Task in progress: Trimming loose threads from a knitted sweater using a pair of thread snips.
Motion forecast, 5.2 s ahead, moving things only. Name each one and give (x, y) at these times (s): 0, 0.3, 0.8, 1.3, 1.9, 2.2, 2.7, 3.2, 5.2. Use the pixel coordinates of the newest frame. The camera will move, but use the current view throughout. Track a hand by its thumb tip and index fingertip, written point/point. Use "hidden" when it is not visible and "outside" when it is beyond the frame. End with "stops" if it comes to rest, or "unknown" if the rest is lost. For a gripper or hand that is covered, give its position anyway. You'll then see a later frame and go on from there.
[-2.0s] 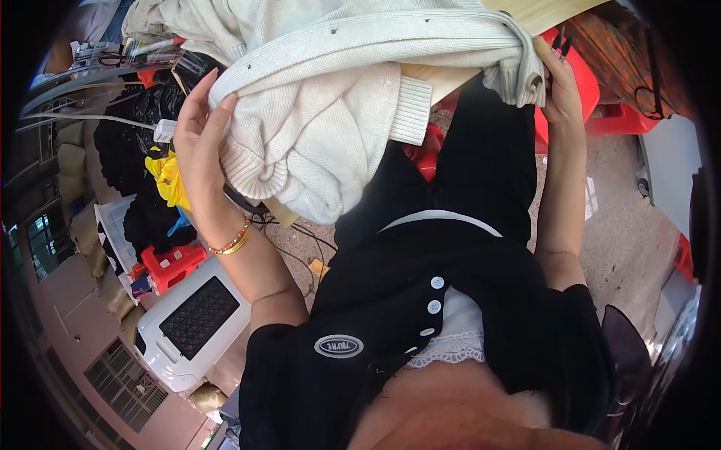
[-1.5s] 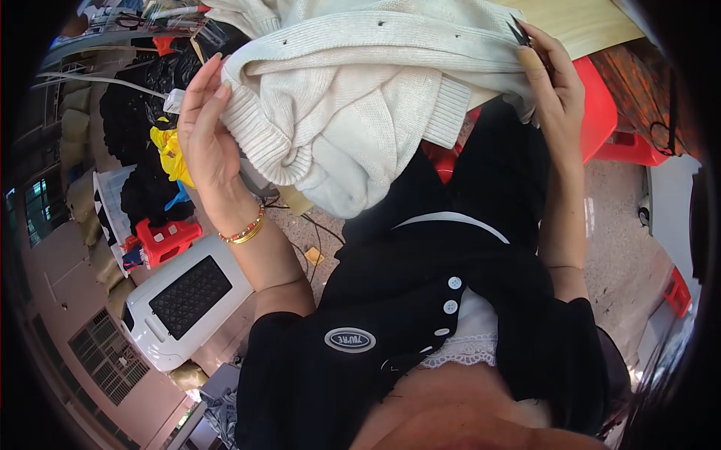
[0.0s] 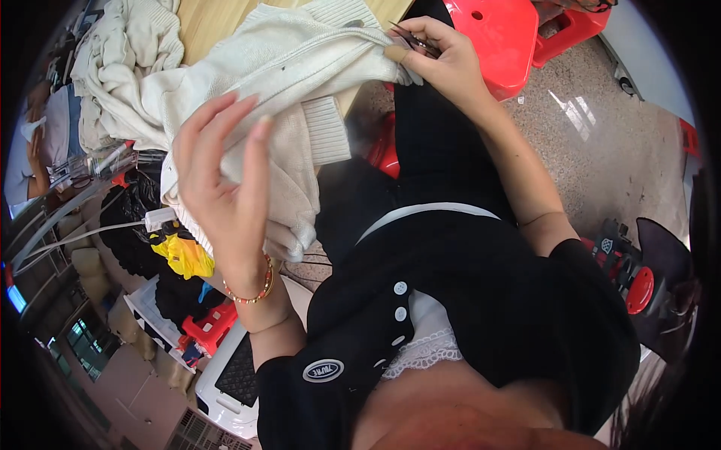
cream knitted cardigan: (282, 112) (300, 108) (302, 101) (302, 101) (267, 130) (211, 145) (170, 116) (607, 106) hidden
cream knitted cardigan: (126, 62) (126, 62) (126, 62) (126, 62) (126, 62) (126, 62) (126, 62) (126, 62) (141, 85)
metal thread snips: (417, 42) (406, 19) (430, 22) (453, 27) (417, 49) (283, 168) hidden hidden (531, 62)
left hand: (260, 125)/(252, 103) (313, 57)/(313, 25) (295, 73)/(286, 45) (256, 91)/(244, 74) (236, 233)/(228, 227) (143, 227)/(112, 194) (80, 170)/(68, 120) (418, 159)/outside unknown
right hand: (390, 53)/(392, 31) (381, 33)/(372, 24) (415, 5)/(410, 14) (420, 29)/(415, 24) (386, 70)/(371, 23) (306, 238)/(190, 82) (241, 114)/outside (653, 356)/(687, 279) (514, 62)/(499, 59)

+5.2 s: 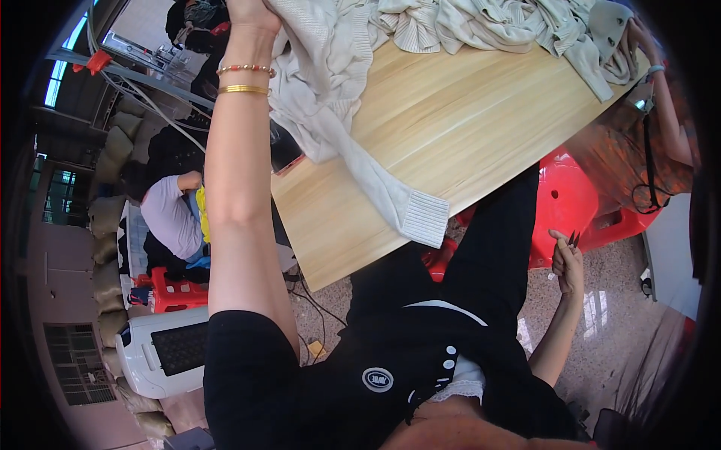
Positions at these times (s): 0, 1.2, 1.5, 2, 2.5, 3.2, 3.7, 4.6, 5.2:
cream knitted cardigan: (327, 84) (319, 89) (381, 116) (397, 175) (408, 188) (386, 207) (405, 199) (426, 203) (412, 192)
metal thread snips: (572, 243) (572, 245) (564, 220) (568, 223) (570, 231) (464, 210) (546, 222) (486, 157) (397, 214)
left hand: outside (204, 28)/(210, 15) (362, 223)/(419, 185) (302, 96)/(275, 89) (316, 135)/(311, 122) (368, 182)/(372, 161) (358, 155)/(357, 136) (358, 222)/(363, 202) (358, 222)/(359, 213)
right hand: (561, 239)/(552, 232) (565, 240)/(555, 233) (551, 216)/(539, 209) (555, 220)/(543, 212) (554, 227)/(543, 219) (422, 226)/(423, 154) (496, 235)/(507, 195) (461, 164)/(464, 123) (404, 227)/(395, 203)

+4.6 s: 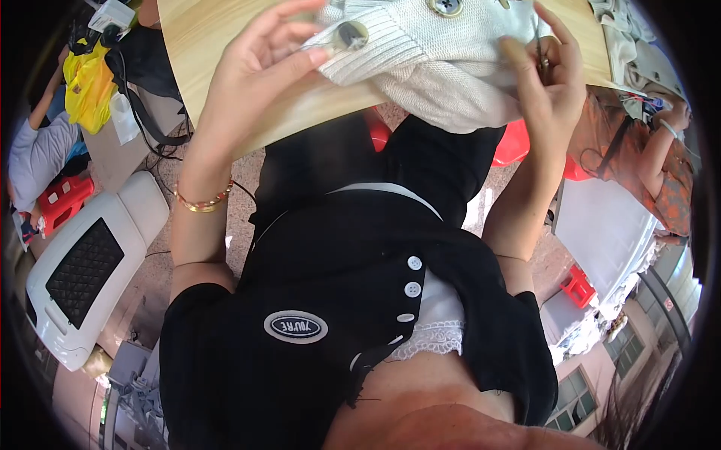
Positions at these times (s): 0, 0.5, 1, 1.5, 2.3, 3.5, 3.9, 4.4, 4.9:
cream knitted cardigan: (451, 62) (451, 40) (445, 39) (449, 36) (430, 79) (447, 45) stops
metal thread snips: (542, 56) (407, 59) (378, 60) (371, 58) (447, 66) (416, 66) (418, 65) (418, 60) (414, 60)
left hand: (325, 55)/(335, 26) (318, 55)/(327, 41) (316, 68)/(322, 59) (316, 69)/(326, 61) (350, 73)/(386, 50) (365, 53)/(385, 33) (371, 53)/(391, 36) (370, 43)/(390, 35) (372, 41)/(388, 33)
right hand: (507, 42)/(531, 8) (408, 82)/(415, 44) (393, 89)/(392, 49) (388, 77)/(385, 44) (438, 86)/(445, 46) (427, 95)/(424, 52) (436, 93)/(427, 53) (430, 88)/(425, 49) (425, 85)/(423, 48)

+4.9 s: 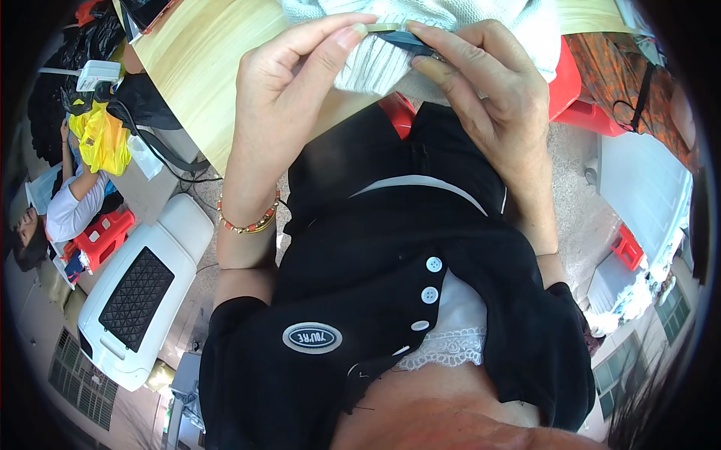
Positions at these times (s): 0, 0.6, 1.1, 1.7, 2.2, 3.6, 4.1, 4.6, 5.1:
cream knitted cardigan: (434, 18) (439, 21) (439, 20) (440, 21) (435, 32) (427, 24) (429, 19) (448, 36) (455, 31)
metal thread snips: (408, 43) (417, 45) (412, 45) (409, 46) (424, 71) (442, 3) outside (472, 11) outside
left hand: (354, 35)/(372, 20) (355, 35)/(372, 22) (357, 35)/(371, 19) (359, 37)/(372, 22) (350, 55)/(362, 27) (382, 5)/outside outside (415, 8)/outside outside
right hand: (429, 67)/(413, 28) (433, 68)/(417, 30) (428, 70)/(415, 30) (426, 67)/(411, 30) (439, 87)/(426, 57) (455, 27)/outside (466, 23)/outside (443, 21)/outside outside

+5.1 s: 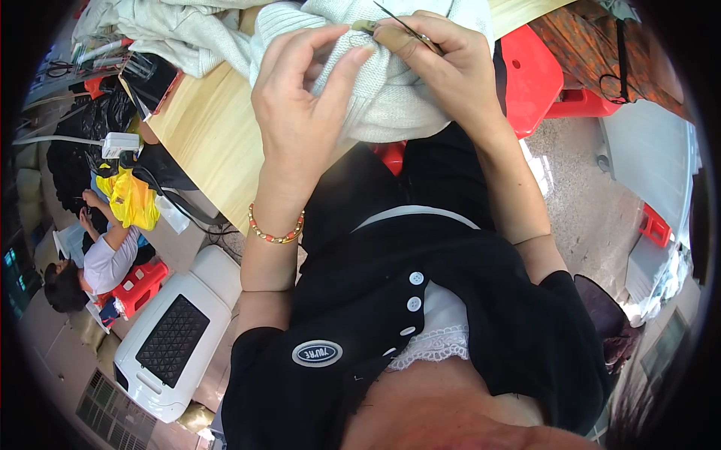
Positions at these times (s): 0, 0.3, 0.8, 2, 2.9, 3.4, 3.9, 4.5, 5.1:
cream knitted cardigan: (383, 77) (384, 75) (378, 74) (365, 74) (372, 85) (380, 80) (384, 77) (384, 82) (380, 83)
metal thread snips: (411, 32) (405, 29) (418, 35) (369, 35) (476, 65) (450, 61) (444, 68) stops
left hand: (353, 56)/(345, 33) (357, 51)/(344, 35) (349, 36)/(339, 34) (328, 35)/(321, 33) (323, 168)/(325, 143) (373, 84)/(351, 69) (356, 62)/(345, 59) (365, 56)/(347, 36) (353, 52)/(347, 38)
right hand: (387, 39)/(375, 24) (384, 37)/(370, 25) (406, 60)/(402, 20) (379, 53)/(378, 21) (469, 86)/(464, 45) (446, 83)/(446, 46) (442, 91)/(441, 50) stops

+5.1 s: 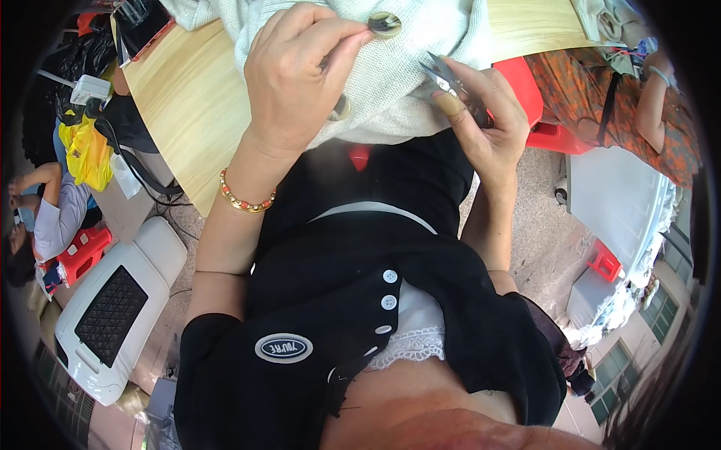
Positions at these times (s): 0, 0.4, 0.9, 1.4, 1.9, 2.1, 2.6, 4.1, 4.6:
cream knitted cardigan: (377, 73) (390, 78) (376, 70) (375, 71) (374, 70) (380, 70) (385, 61) (392, 83) (393, 80)
metal thread snips: (445, 79) (438, 63) (417, 29) (416, 25) (406, 24) (418, 24) (453, 55) (465, 69) (461, 49)
left hand: (359, 38)/(359, 22) (378, 43)/(374, 31) (367, 15)/(364, 10) (361, 12)/(363, 10) (359, 8)/(364, 6) (368, 11)/(369, 7) (347, 89)/(350, 53) (407, 36)/(405, 27) (406, 12)/(411, 5)
right hand: (434, 98)/(447, 62) (437, 83)/(446, 46) (432, 54)/(432, 13) (424, 42)/(444, 16) (428, 48)/(426, 11) (424, 39)/(430, 9) (457, 79)/(458, 43) (460, 90)/(469, 54) (462, 72)/(466, 36)

